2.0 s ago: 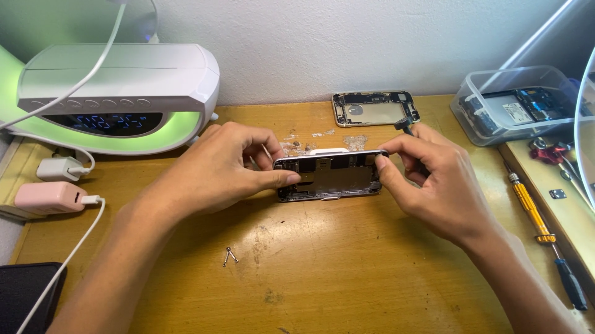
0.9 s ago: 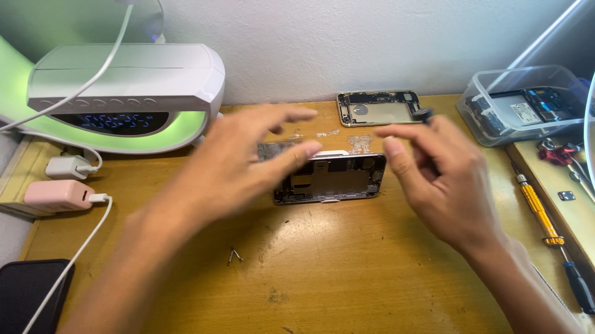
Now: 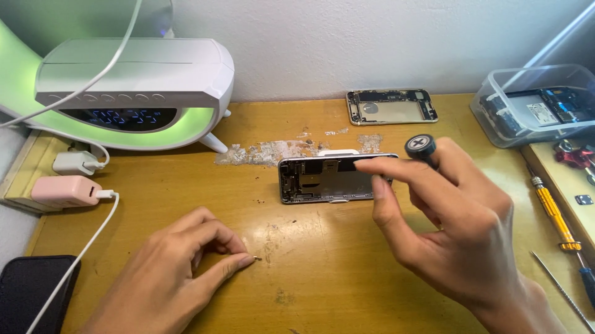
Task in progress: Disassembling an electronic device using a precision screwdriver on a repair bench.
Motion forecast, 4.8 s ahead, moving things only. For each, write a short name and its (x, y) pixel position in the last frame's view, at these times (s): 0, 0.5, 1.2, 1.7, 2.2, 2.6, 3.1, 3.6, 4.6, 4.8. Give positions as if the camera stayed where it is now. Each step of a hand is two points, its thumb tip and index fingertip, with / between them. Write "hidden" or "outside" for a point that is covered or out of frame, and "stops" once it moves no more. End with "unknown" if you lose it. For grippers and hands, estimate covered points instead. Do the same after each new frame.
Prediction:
black precision screwdriver: (424, 158) (400, 198) (414, 201) (404, 200) (399, 213) (397, 213) (399, 197) (406, 185) (400, 190) (409, 185)
small thin metal bracket: (255, 258) (347, 222) hidden hidden (335, 219) (337, 218) hidden hidden hidden hidden
left hand: (248, 260)/(242, 260) (342, 222)/(338, 223) (346, 215)/(334, 201) (343, 218)/(333, 187) (337, 223)/(309, 160) (337, 223)/(325, 183) (329, 219)/(321, 186) (319, 210)/(321, 195) (325, 213)/(324, 198) (327, 213)/(326, 198)
right hand: (380, 175)/(362, 162) (362, 227)/(348, 215) (347, 227)/(359, 216) (348, 229)/(347, 199) (361, 224)/(343, 213) (357, 227)/(345, 216) (362, 214)/(363, 206) (376, 202)/(376, 193) (373, 207)/(368, 196) (372, 203)/(368, 191)

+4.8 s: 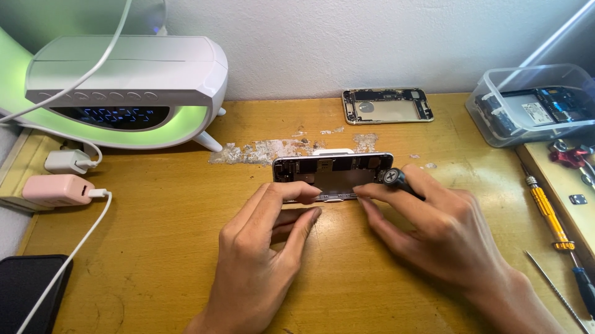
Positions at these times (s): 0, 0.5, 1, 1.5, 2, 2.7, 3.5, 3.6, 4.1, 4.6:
black precision screwdriver: (402, 184) (391, 215) (388, 205) (398, 214) (395, 200) (375, 197) (370, 199) (382, 194) (462, 162) (444, 166)
left hand: (319, 212)/(318, 197) (317, 220)/(337, 194) (327, 224)/(339, 198) (332, 224)/(317, 194) (321, 219)/(323, 189) (313, 212)/(324, 188) (316, 216)/(326, 190) (317, 218)/(325, 189) (317, 220)/(326, 194) (318, 223)/(327, 195)
right hand: (365, 202)/(361, 190) (346, 222)/(339, 209) (347, 231)/(346, 218) (351, 220)/(342, 211) (356, 208)/(352, 199) (349, 201)/(346, 197) (342, 206)/(342, 202) (346, 204)/(340, 184) (447, 149)/(477, 91) (419, 161)/(444, 124)

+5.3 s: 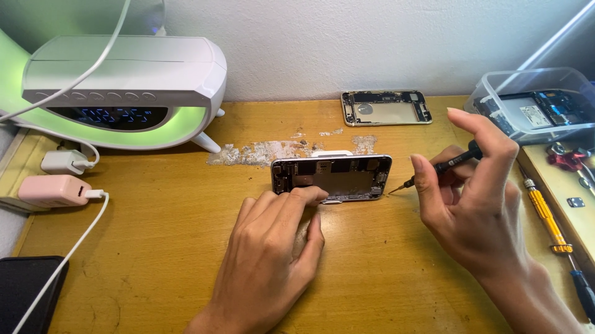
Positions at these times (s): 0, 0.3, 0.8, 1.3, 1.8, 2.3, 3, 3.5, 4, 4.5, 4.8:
black precision screwdriver: (443, 167) (437, 188) (416, 210) (412, 212) (411, 213) (409, 214) (430, 187) (432, 173) (427, 172) (403, 149) (383, 153)
left hand: (319, 222)/(325, 199) (344, 237)/(333, 223) (344, 235)/(333, 232) (339, 233)/(332, 233) (339, 232)/(331, 234) (339, 232)/(331, 234) (337, 235)/(335, 210) (298, 206)/(292, 183) (297, 209)/(284, 163) (293, 206)/(288, 151) (293, 206)/(287, 149)
right hand: (415, 162)/(458, 121) (420, 172)/(464, 147) (397, 198)/(443, 167) (394, 199)/(436, 170) (395, 200)/(439, 173) (391, 200)/(433, 173) (411, 174)/(456, 148) (403, 163)/(446, 137) (398, 163)/(439, 136) (391, 142)/(389, 107) (383, 121)/(366, 104)

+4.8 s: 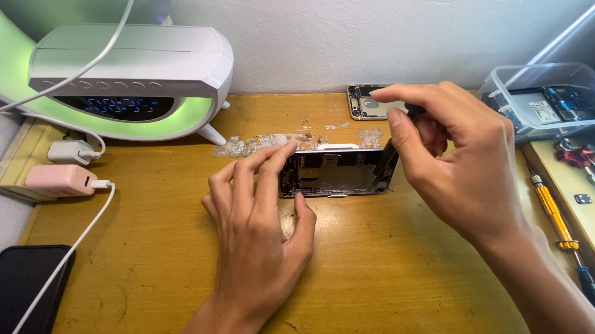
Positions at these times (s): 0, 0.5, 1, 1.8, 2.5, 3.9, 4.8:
black precision screwdriver: (391, 148) (395, 135) (460, 155) (454, 155) (447, 156) (409, 209) (400, 206)
left hand: (299, 200)/(294, 143) (300, 201)/(295, 143) (303, 203)/(294, 141) (167, 86)/(153, 61) (156, 77)/(152, 63) (341, 243)/(329, 238) (336, 237)/(324, 242)
right hand: (392, 115)/(375, 98) (373, 132)/(369, 91) (450, 134)/(482, 114) (445, 137)/(473, 115) (436, 139)/(464, 116) (391, 186)/(428, 165) (380, 186)/(416, 162)

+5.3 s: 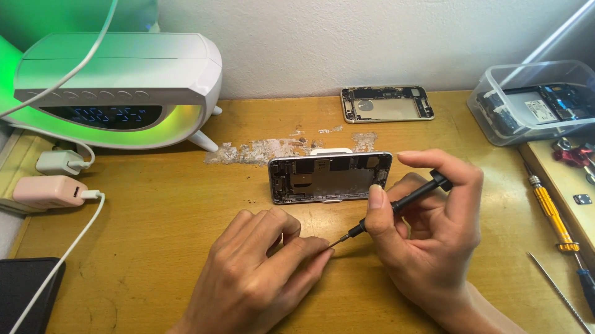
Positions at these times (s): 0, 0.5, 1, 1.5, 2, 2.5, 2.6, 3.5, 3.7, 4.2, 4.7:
black precision screwdriver: (393, 208) (393, 207) (392, 207) (428, 169) (416, 166) (401, 161) (389, 158) (360, 151) stops
left hand: (328, 244)/(311, 249) (329, 245)/(311, 250) (330, 246)/(315, 249) (277, 204)/(268, 182) (273, 205)/(275, 185) (272, 207)/(277, 180) stops
right hand: (373, 190)/(408, 164) (371, 190)/(407, 165) (372, 191)/(407, 165) (399, 155)/(441, 133) (383, 159)/(423, 132) (373, 158)/(404, 125) (367, 152)/(389, 121) (346, 122)/(332, 109) (358, 122)/(333, 104) (360, 117)/(341, 104) (353, 120)/(333, 108)

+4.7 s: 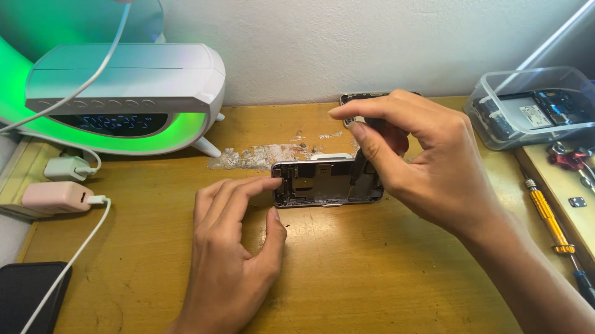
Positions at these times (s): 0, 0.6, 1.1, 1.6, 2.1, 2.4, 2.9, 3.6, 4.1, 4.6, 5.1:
black precision screwdriver: (361, 161) (457, 165) (450, 164) (446, 165) (414, 204) (402, 216) (399, 217) (399, 220) stops
left hand: (273, 212)/(279, 184) (276, 217)/(278, 183) (275, 217)/(272, 179) (276, 217)/(269, 184) (341, 259)/(326, 241) (338, 258)/(328, 256) (333, 251)/(328, 260) stops
right hand: (353, 128)/(334, 117) (438, 145)/(489, 116) (439, 146)/(468, 132) (432, 147)/(460, 133) (395, 180)/(430, 168) (382, 194)/(415, 178) (378, 195)/(411, 179) (375, 201)/(410, 186) stops

